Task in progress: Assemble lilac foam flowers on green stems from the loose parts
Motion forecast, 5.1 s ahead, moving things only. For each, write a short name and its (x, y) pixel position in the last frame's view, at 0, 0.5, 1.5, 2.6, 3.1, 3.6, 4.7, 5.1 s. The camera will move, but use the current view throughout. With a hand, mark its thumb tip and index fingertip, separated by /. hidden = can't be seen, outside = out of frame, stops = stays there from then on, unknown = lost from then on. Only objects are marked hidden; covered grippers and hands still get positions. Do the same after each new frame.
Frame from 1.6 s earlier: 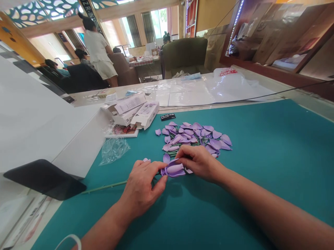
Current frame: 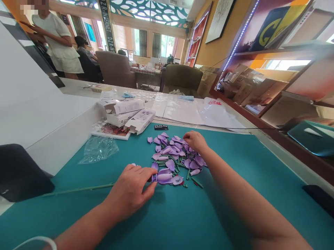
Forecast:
lilac foam flower on green stem: (162, 177) (162, 177) (161, 177) (162, 176) (160, 174) (160, 173) (158, 171) (158, 170)
lilac foam petal: hidden hidden (161, 140) (169, 163) (165, 170) (164, 171) (160, 169) (159, 168)
left hand: (154, 181)/(158, 175) (153, 181)/(158, 175) (152, 182)/(156, 177) (155, 178)/(157, 172) (154, 177)/(155, 171) (154, 177)/(155, 171) (152, 174)/(153, 170) (150, 175)/(151, 169)
right hand: (186, 139)/(183, 140) (179, 138)/(174, 136) (160, 137)/(161, 137) (170, 165)/(175, 168) (166, 169)/(172, 174) (165, 169)/(171, 174) (166, 182)/(163, 156) (162, 181)/(161, 159)

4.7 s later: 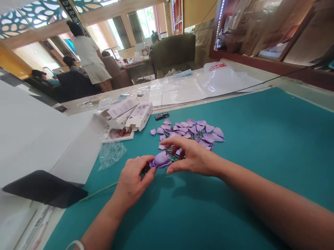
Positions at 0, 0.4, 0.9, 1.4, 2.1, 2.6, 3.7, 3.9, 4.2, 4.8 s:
lilac foam flower on green stem: (161, 161) (159, 160) (158, 161) (159, 161) (162, 150) (164, 144) (156, 140) stops
lilac foam petal: hidden hidden hidden hidden hidden hidden (175, 127) (167, 137) (167, 139) (160, 140)
left hand: (154, 166)/(156, 161) (153, 167)/(155, 161) (153, 167)/(155, 161) (152, 167)/(153, 160) (153, 160)/(158, 150) (156, 154)/(160, 147) (148, 149)/(153, 145) (148, 150)/(153, 144) (156, 158)/(153, 147) (155, 153)/(153, 145)
right hand: (167, 171)/(160, 146) (164, 171)/(158, 149) (164, 169)/(158, 154) (165, 171)/(157, 149) (166, 181)/(162, 169) (187, 135)/(184, 137) (175, 131)/(182, 136) (170, 134)/(175, 147) (169, 135)/(171, 144) (166, 143)/(171, 149)

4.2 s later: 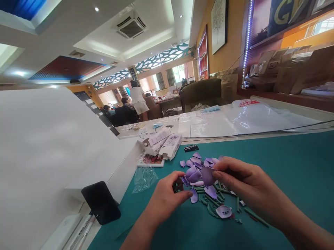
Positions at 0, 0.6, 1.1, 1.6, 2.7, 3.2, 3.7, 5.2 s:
lilac foam petal: (208, 176) (199, 175) (196, 177) (196, 177) hidden hidden hidden hidden
lilac foam petal: hidden hidden hidden hidden hidden hidden (209, 179) (194, 178)
left hand: (192, 192)/(189, 179) (191, 186)/(188, 177) (190, 187)/(188, 182) (190, 188)/(189, 183) (188, 185)/(186, 182) (187, 184)/(187, 182) (188, 185)/(187, 186) (188, 187)/(184, 186)
right hand: (211, 172)/(211, 181) (206, 179)/(210, 186) (203, 185)/(211, 192) (204, 186)/(211, 193) (210, 172)/(215, 180) (210, 189)/(211, 189) (213, 178)/(214, 183) (202, 186)/(208, 193)

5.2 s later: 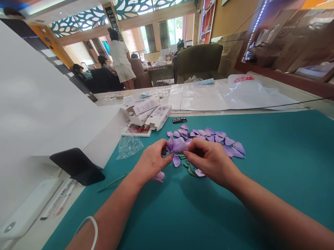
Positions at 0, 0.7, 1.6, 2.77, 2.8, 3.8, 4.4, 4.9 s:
lilac foam petal: hidden hidden hidden hidden hidden (211, 147) (196, 145) (185, 145)
right hand: (187, 153)/(191, 159) (185, 153)/(191, 159) (185, 156)/(191, 162) (203, 144)/(199, 146) (204, 143)/(200, 145) (215, 147)/(214, 150) (194, 148)/(200, 154) (188, 148)/(192, 153)

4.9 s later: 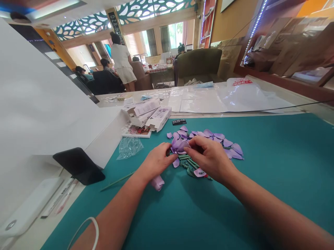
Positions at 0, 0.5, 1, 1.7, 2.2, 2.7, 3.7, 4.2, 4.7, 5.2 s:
lilac foam flower on green stem: (177, 146) (179, 146) (180, 147) (181, 149) (177, 146) (177, 141) (186, 150) (183, 151) (181, 147) (181, 143)
lilac foam petal: hidden hidden hidden hidden hidden hidden hidden (206, 137) (209, 129) (194, 140)
left hand: (177, 154)/(172, 156) (178, 155)/(173, 158) (179, 156)/(173, 159) (178, 156)/(174, 161) (175, 154)/(171, 158) (177, 151)/(171, 151) (182, 160)/(176, 160) (178, 159)/(171, 158) (174, 156)/(171, 154) (177, 156)/(174, 155)
right hand: (186, 149)/(191, 154) (186, 151)/(194, 156) (187, 152)/(194, 157) (186, 155)/(193, 158) (183, 151)/(189, 154) (191, 141)/(192, 142) (213, 153)/(210, 153) (212, 143)/(209, 145) (207, 134)/(203, 124) (196, 143)/(197, 137)

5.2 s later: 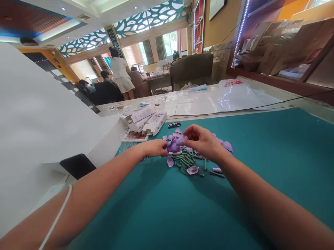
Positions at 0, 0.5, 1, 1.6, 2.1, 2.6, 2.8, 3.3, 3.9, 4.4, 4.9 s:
left hand: (169, 156)/(167, 155) (173, 153)/(170, 153) (175, 152)/(172, 153) (176, 152)/(172, 152) (177, 153)/(171, 153) (178, 155)/(171, 155) (177, 155)/(171, 155) (177, 154)/(170, 154) (171, 156)/(170, 155) stops
right hand: (183, 143)/(184, 137) (185, 138)/(187, 139) (186, 142)/(189, 146) (186, 145)/(187, 149) (186, 146)/(188, 150) (186, 148)/(187, 150) (186, 148)/(187, 151) (183, 140)/(186, 145) (183, 147)/(180, 144) stops

